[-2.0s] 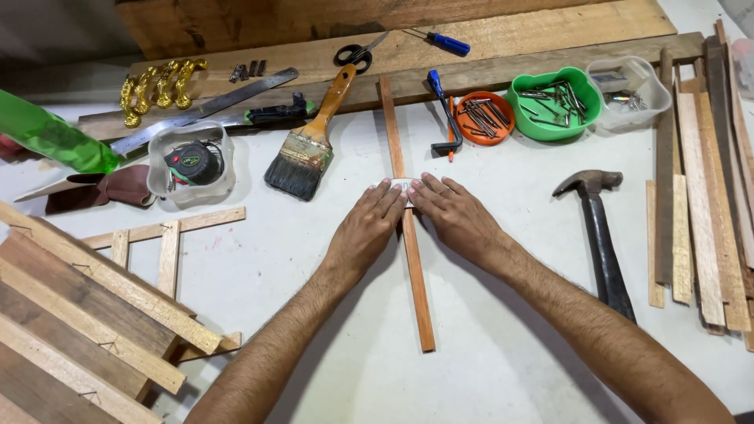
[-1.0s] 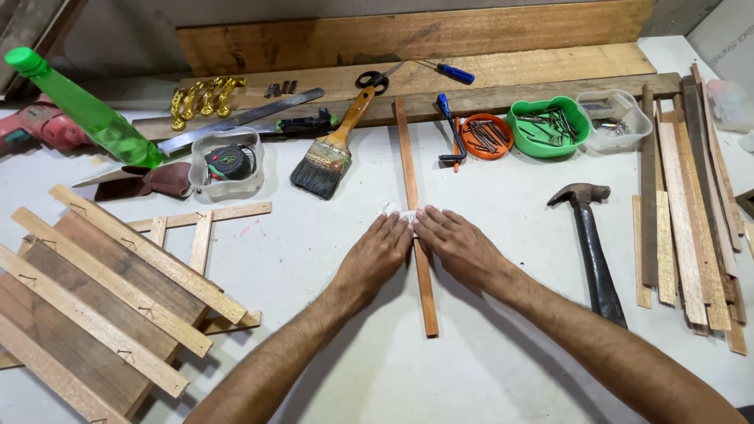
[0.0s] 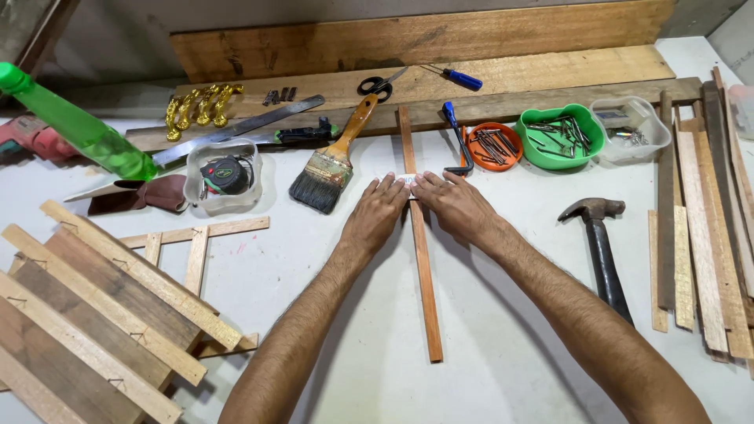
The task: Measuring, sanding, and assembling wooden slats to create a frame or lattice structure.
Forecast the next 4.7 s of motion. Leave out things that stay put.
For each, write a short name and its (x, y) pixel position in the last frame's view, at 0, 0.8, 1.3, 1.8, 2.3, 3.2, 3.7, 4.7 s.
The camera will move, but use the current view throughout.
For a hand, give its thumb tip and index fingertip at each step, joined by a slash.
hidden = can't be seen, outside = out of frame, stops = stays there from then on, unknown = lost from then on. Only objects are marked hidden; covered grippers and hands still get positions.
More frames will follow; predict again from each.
piece of sandpaper: (406, 185) (409, 195) (404, 163) (426, 253) (414, 208) (415, 208) (417, 221) (416, 197)
left hand: (392, 202)/(406, 185) (393, 217)/(404, 198) (390, 182)/(398, 167) (419, 282)/(425, 256) (398, 231)/(413, 209) (391, 228)/(414, 213) (396, 249)/(413, 226) (406, 219)/(411, 201)
right hand: (444, 198)/(414, 185) (436, 207)/(416, 194) (437, 173)/(411, 164) (460, 272)/(435, 253) (437, 225)/(423, 208) (438, 225)/(422, 209) (442, 243)/(425, 220) (438, 215)/(425, 199)

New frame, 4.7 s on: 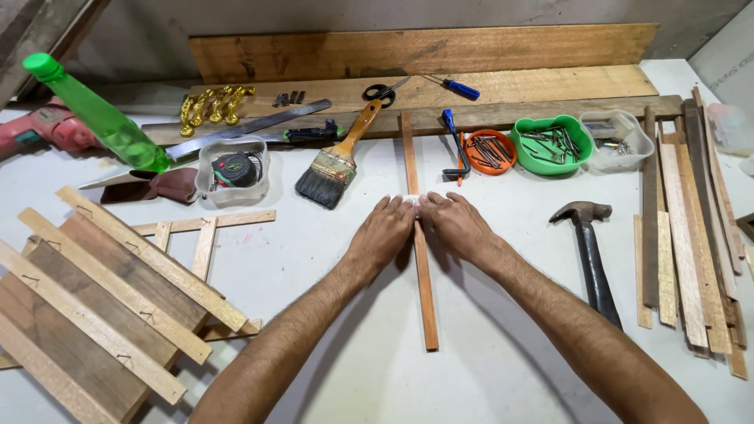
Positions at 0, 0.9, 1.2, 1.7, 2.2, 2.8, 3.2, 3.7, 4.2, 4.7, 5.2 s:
piece of sandpaper: (411, 204) (415, 190) (410, 171) (424, 258) (419, 220) (412, 182) (418, 242) (414, 213) (401, 165) (409, 157) (333, 169)
left hand: (402, 225)/(407, 208) (404, 222)/(414, 200) (401, 195)/(409, 177) (419, 284)/(419, 261) (400, 254)/(415, 230) (398, 205)/(410, 187) (403, 265)/(412, 247) (390, 239)/(411, 219) (387, 191)/(402, 172) (383, 153)/(393, 143) (319, 152)/(317, 148)
right hand: (432, 221)/(420, 206) (437, 224)/(422, 198) (431, 191)/(419, 170) (458, 278)/(431, 257) (441, 245)/(427, 226) (434, 199)/(421, 187) (440, 265)/(427, 245) (437, 237)/(419, 222) (425, 186)/(411, 172) (433, 151)/(416, 136) (359, 144)/(355, 139)

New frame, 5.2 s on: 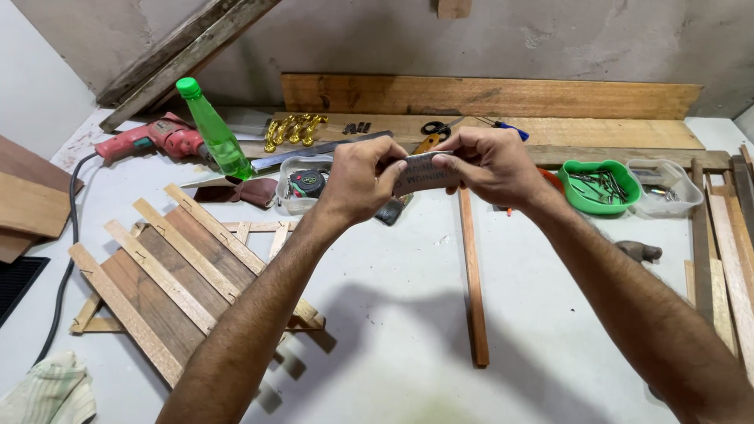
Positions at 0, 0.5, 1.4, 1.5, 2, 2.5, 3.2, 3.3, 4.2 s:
piece of sandpaper: (424, 173) (343, 199) (341, 222) (347, 232) (341, 232) stops
thin reddish wooden slat: (471, 259) (471, 259) (471, 259) (471, 259) (471, 259) (455, 259) stops
left hand: (405, 164)/(404, 160) (327, 193)/(322, 200) (330, 225)/(323, 212) (356, 213)/(349, 211) (451, 245)/(436, 232) (462, 258)/(444, 262) (457, 253)/(450, 271) (457, 253)/(451, 271) (447, 239)/(430, 255)
right hand: (439, 160)/(434, 157) (353, 173)/(352, 183) (351, 203)/(348, 194) (372, 197)/(370, 189) (459, 234)/(463, 225) (462, 245)/(458, 229) (456, 238)/(459, 230) (457, 237)/(459, 229) (463, 235)/(465, 229)

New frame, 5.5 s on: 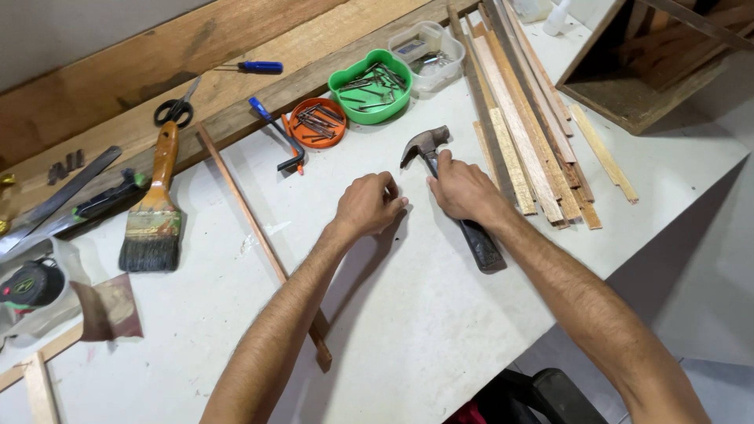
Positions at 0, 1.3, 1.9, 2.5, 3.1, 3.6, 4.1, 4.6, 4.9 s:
black-handled claw hammer: (455, 198) (279, 198) (430, 192) (407, 208) stops
paintbrush with orange handle: (157, 200) (157, 200) (157, 200) (157, 200) (155, 202) (173, 186) (168, 166) (272, 192) (260, 163)
left hand: (404, 202)/(389, 199) (276, 226)/(275, 251) (280, 226)/(272, 251) (188, 269)/(168, 264) (37, 328)/(2, 320) (168, 237)/(134, 205) (158, 249)/(154, 221) (284, 281)/(244, 255) (292, 278)/(256, 262)
right hand: (431, 178)/(446, 166) (269, 199)/(277, 192) (391, 192)/(401, 177) (286, 201)/(290, 184) (121, 260)/(129, 215) (165, 237)/(175, 194) (160, 229)/(183, 173) (278, 239)/(278, 221) (263, 203)/(271, 186)

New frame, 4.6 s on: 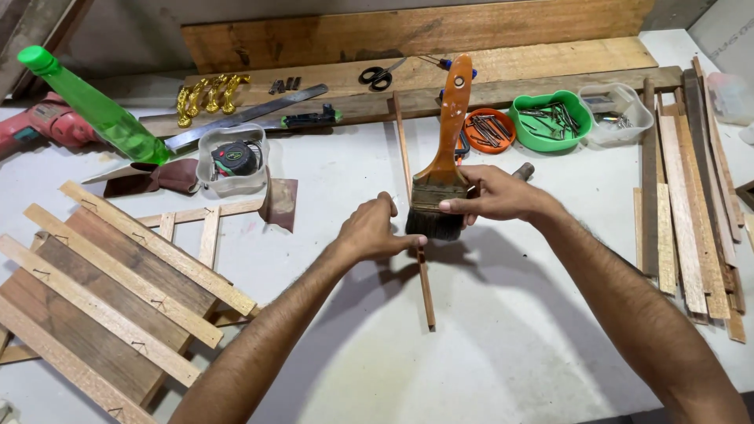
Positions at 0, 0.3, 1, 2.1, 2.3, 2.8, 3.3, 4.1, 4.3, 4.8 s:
piece of sandpaper: (279, 203) (279, 203) (279, 203) (279, 203) (279, 203) (279, 203) (279, 203) (279, 203) (279, 204) (378, 133)
paintbrush with orange handle: (442, 171) (426, 148) (450, 141) (447, 118) (444, 171) (429, 136) (428, 96) (314, 213) (321, 211) (321, 211)
left hand: (423, 247)/(390, 213) (419, 250)/(387, 225) (414, 205)/(385, 178) (418, 150)/(415, 133) (425, 211)/(418, 188) (413, 176)/(405, 157) (407, 134)/(398, 116) (296, 240)/(283, 237) (278, 216)/(245, 198) (347, 123)/(333, 119)
right hand: (445, 207)/(440, 195) (425, 178)/(429, 169) (450, 173)/(446, 165) (443, 146)/(445, 132) (450, 198)/(459, 192) (432, 164)/(433, 152) (425, 123)/(427, 104) (322, 231)/(331, 207) (329, 216)/(338, 196) (403, 104)/(400, 86)

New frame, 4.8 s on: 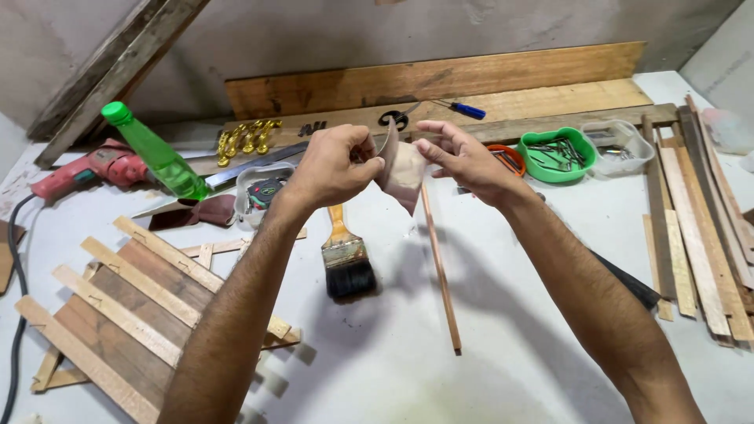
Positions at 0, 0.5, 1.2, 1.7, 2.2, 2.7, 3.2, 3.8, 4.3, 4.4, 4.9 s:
piece of sandpaper: (401, 171) (470, 172) (440, 196) (429, 244) (420, 194) (423, 206) (430, 249) (421, 189) (424, 218) (429, 235) (431, 244)
left hand: (374, 163)/(362, 160) (456, 172)/(438, 175) (431, 203)/(427, 204) (415, 260)/(427, 246) (402, 210)/(420, 195) (412, 219)/(422, 208) (416, 269)/(427, 250) (412, 203)/(419, 193) (411, 231)/(421, 222) (420, 252)/(426, 240) (421, 262)/(427, 246)
right hand: (422, 147)/(418, 131) (482, 147)/(474, 141) (463, 203)/(448, 196) (452, 264)/(435, 243) (450, 212)/(427, 191) (449, 225)/(430, 205) (462, 265)/(436, 248) (451, 200)/(428, 186) (460, 231)/(432, 217) (466, 248)/(437, 233) (467, 257)/(440, 242)

